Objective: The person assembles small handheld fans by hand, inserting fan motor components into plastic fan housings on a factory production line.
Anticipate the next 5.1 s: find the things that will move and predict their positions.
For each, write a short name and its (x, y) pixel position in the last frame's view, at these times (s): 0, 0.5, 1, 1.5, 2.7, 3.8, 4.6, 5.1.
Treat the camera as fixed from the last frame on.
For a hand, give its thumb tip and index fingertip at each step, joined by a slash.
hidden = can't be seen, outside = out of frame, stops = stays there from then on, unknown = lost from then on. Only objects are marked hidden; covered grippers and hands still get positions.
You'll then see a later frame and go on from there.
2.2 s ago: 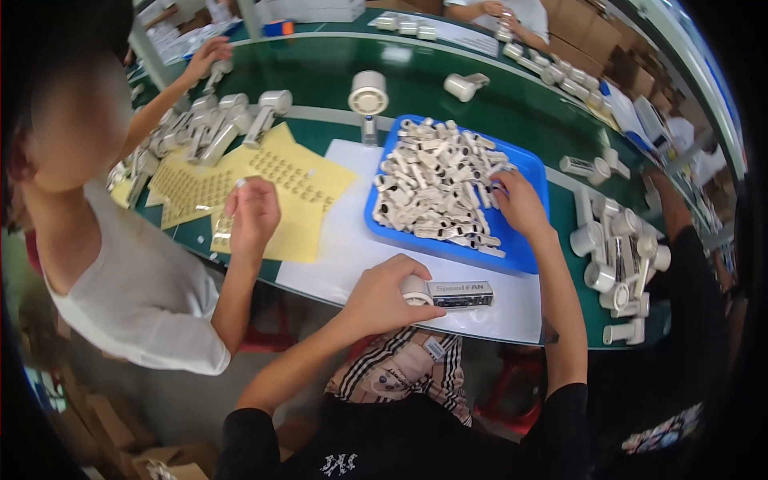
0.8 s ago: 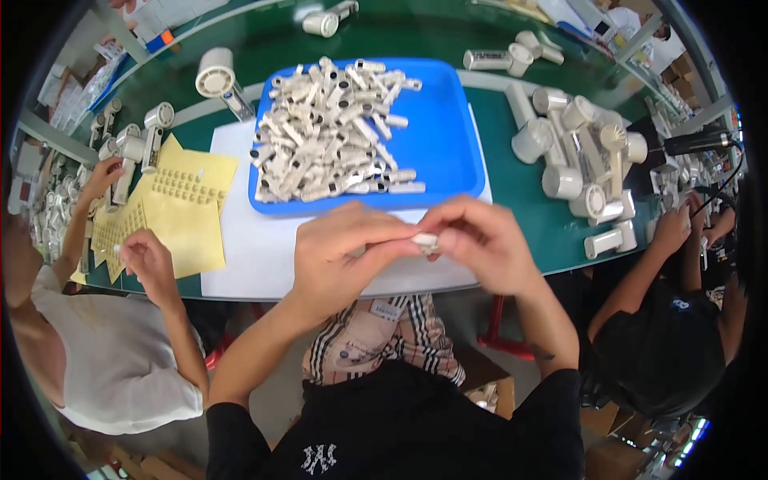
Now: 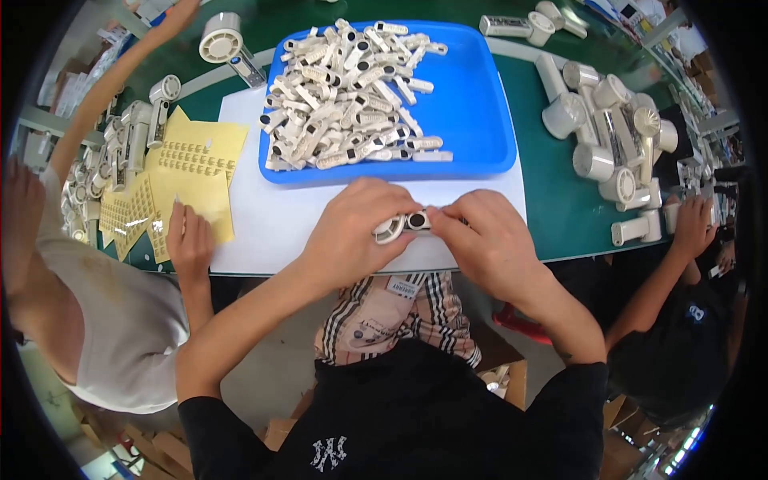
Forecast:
white handheld fan: (406, 226) (354, 197) (363, 234) (381, 246) (409, 194) outside outside outside
white handheld fan: (518, 26) (518, 26) (518, 26) (518, 26) (518, 26) (518, 26) hidden (390, 220)
small white insert with black disc: (421, 221) (394, 203) hidden hidden (423, 194) hidden hidden hidden
left hand: (407, 237)/(412, 209) (380, 222)/(397, 192) (384, 253)/(387, 230) (385, 252)/(396, 211) (416, 218)/(410, 146) (494, 6)/outside unknown
right hand: (447, 235)/(436, 213) (414, 221)/(417, 210) (411, 268)/(412, 226) (417, 263)/(409, 213) (574, 236)/(575, 210) (546, 248)/(549, 238) (542, 192)/(545, 185) (417, 100)/(413, 88)

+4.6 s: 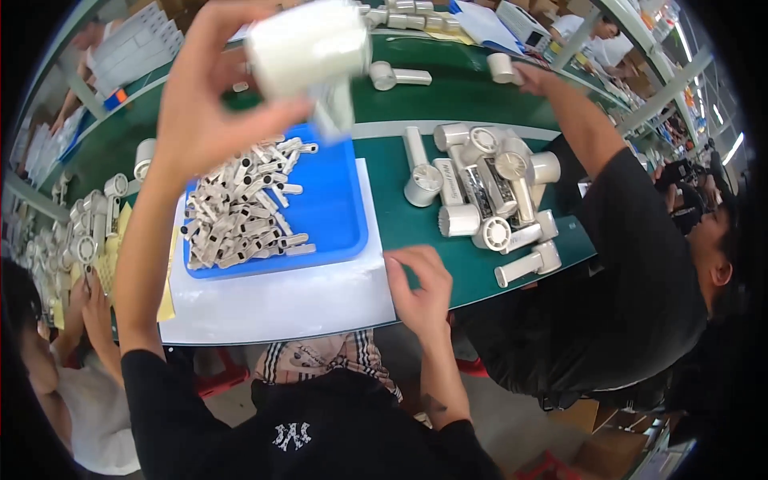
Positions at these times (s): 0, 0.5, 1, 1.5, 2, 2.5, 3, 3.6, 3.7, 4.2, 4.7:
white handheld fan: (288, 68) (267, 73) stops
white handheld fan: (314, 62) (273, 302) (275, 314) (290, 310) (313, 302) (292, 301) (303, 304) (305, 202) (286, 130) (319, 52) (301, 63)
white handheld fan: (398, 76) (398, 76) (398, 76) (398, 76) (398, 76) (398, 76) (398, 76) (398, 76) (398, 76) (398, 76) (368, 59)
small white insert with black disc: hidden hidden (304, 189) (311, 307) (326, 296) (302, 297) hidden hidden hidden hidden hidden
left hand: (297, 102)/(273, 7) (268, 317)/(240, 294) (256, 297)/(239, 298) (291, 323)/(288, 295) (318, 308)/(319, 287) (285, 305)/(290, 284) (296, 306)/(292, 286) (315, 225)/(309, 180) (313, 138)/(302, 103) (330, 55)/(313, 56) (374, 75)/(361, 57)
right hand: (391, 262)/(391, 257) (299, 194)/(296, 182) (314, 191)/(307, 182) (327, 316)/(310, 300) (342, 303)/(331, 288) (316, 307)/(320, 293) (317, 306)/(301, 286) (421, 284)/(434, 257) (413, 282)/(422, 261) (414, 289)/(425, 278) (420, 276)/(421, 268)

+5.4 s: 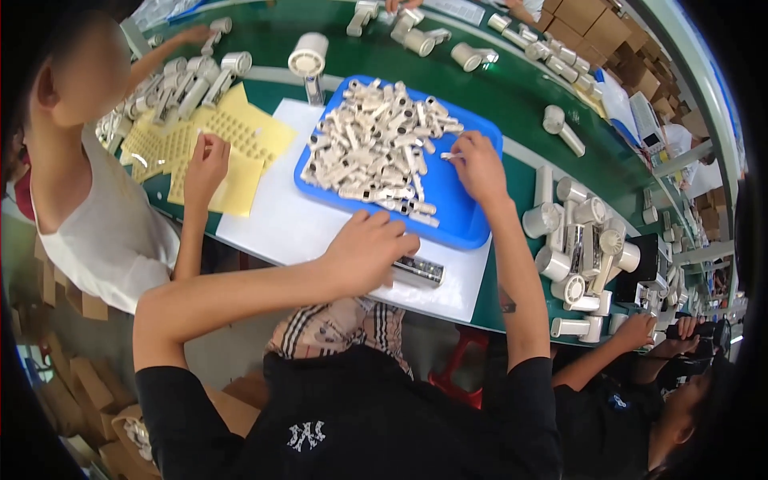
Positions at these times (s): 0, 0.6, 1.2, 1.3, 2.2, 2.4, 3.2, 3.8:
white handheld fan: (406, 269) (399, 259) (398, 259) (404, 261) (412, 290) (406, 283) (477, 80) (454, 60)
white handheld fan: (563, 128) (563, 128) (563, 128) (563, 128) (563, 128) (563, 128) (563, 128) (541, 111)
small white insert with black disc: (451, 155) (438, 271) (421, 264) (419, 263) (406, 291) (406, 287) hidden hidden
left hand: (387, 277)/(407, 254) (381, 273)/(406, 242) (390, 275)/(410, 242) (396, 274)/(413, 246) (394, 283)/(407, 264) (397, 285)/(410, 261) (474, 93)/(465, 66) (524, 125)/(528, 97)
right hand: (455, 160)/(457, 152) (428, 282)/(432, 261) (426, 275)/(424, 262) (423, 275)/(423, 260) (413, 297)/(423, 263) (410, 294)/(418, 262) (482, 299)/(493, 289) (489, 299)/(493, 295)

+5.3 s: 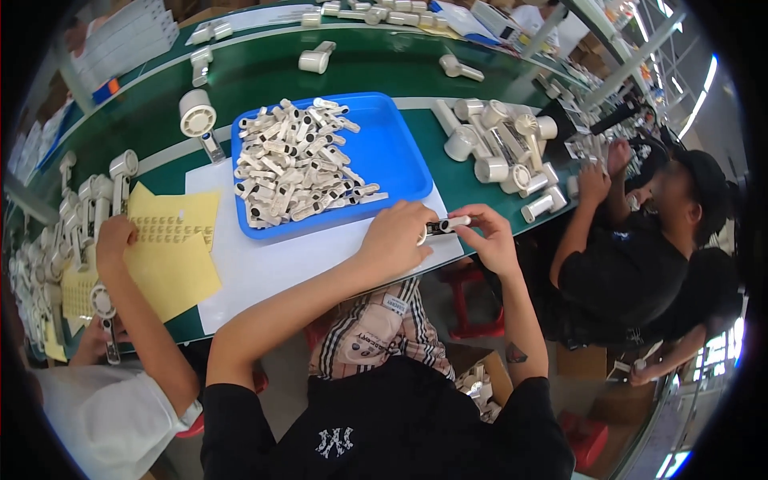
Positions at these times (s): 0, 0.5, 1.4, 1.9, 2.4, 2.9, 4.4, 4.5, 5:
white handheld fan: (432, 229) (433, 235) (409, 240) (403, 248) (390, 260) (383, 268) (260, 71) (265, 62) (320, 54)
small white insert with black disc: (454, 223) (453, 231) (418, 235) (405, 254) (391, 267) hidden hidden hidden hidden
left hand: (419, 250)/(430, 223) (417, 247)/(430, 224) (410, 249)/(411, 229) (389, 267)/(394, 250) (382, 272)/(381, 253) (382, 283)/(380, 252) (283, 43)/(285, 44) (281, 43)/(276, 45) (334, 26)/(339, 31)
right hand: (456, 230)/(456, 213) (463, 240)/(457, 223) (429, 243)/(424, 229) (411, 261)/(405, 232) (398, 274)/(384, 239) (392, 284)/(379, 246) (539, 184)/(524, 225) (538, 183)/(513, 225) (481, 225)/(484, 242)

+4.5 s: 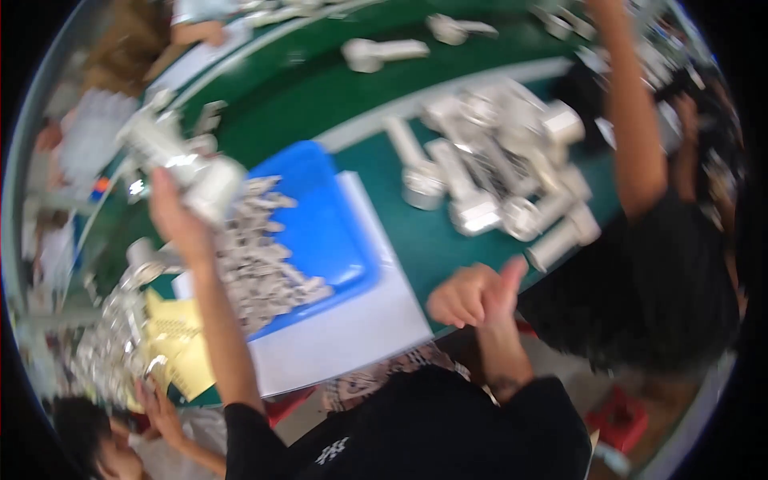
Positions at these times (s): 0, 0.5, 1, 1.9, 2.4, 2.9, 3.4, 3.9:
white handheld fan: (182, 162) (242, 112) (269, 68) (235, 92) stops
white handheld fan: (382, 53) (382, 53) (382, 53) (240, 306) outside outside outside (368, 377)
small white insert with black disc: hidden hidden hidden hidden (302, 181) (336, 206) (442, 421) (436, 369)
left hand: (162, 178)/(170, 162) (210, 104)/(231, 89) (287, 54)/(266, 53) (256, 322)/(211, 278) outside outside outside (331, 395)/(323, 397)
right hand: (529, 256)/(483, 314) (468, 278)/(474, 294) (467, 272)/(467, 292) (315, 205)/(308, 187) (315, 182)/(310, 174) (342, 226)/(330, 205) (453, 432)/(427, 426) (443, 387)/(422, 370)

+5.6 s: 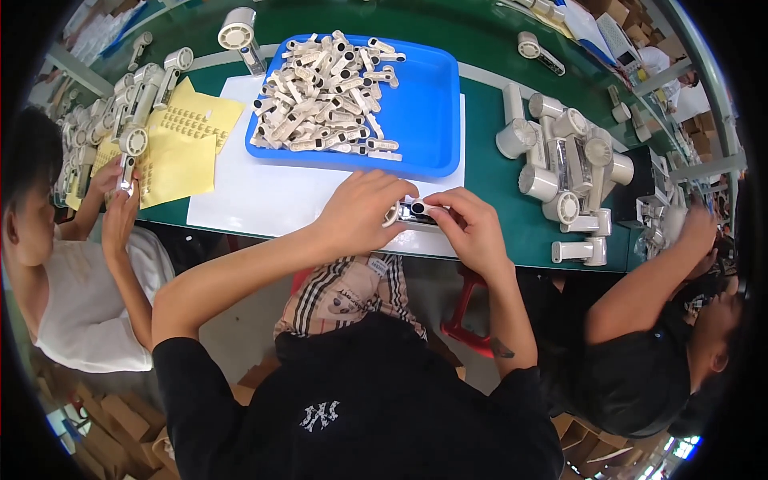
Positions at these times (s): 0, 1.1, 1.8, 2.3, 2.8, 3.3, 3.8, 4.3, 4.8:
white handheld fan: (408, 214) (408, 203) (421, 233) (415, 227) (420, 223) (406, 214) (397, 217) (401, 204) (438, 317)
small white insert with black disc: (424, 209) (417, 200) (412, 239) hidden hidden hidden hidden hidden (444, 320)
left hand: (398, 230)/(411, 199) (402, 212)/(409, 191) (394, 246)/(400, 222) (393, 232)/(408, 209) (404, 232)/(412, 196) (402, 227)/(408, 193) (394, 225)/(396, 201) (404, 215)/(399, 189) (457, 232)/(440, 260)
right hand: (432, 214)/(428, 199) (430, 208)/(426, 198) (413, 247)/(417, 206) (415, 242)/(417, 205) (411, 241)/(417, 200) (407, 236)/(414, 201) (411, 230)/(417, 199) (418, 220)/(424, 193) (505, 411)/(455, 340)

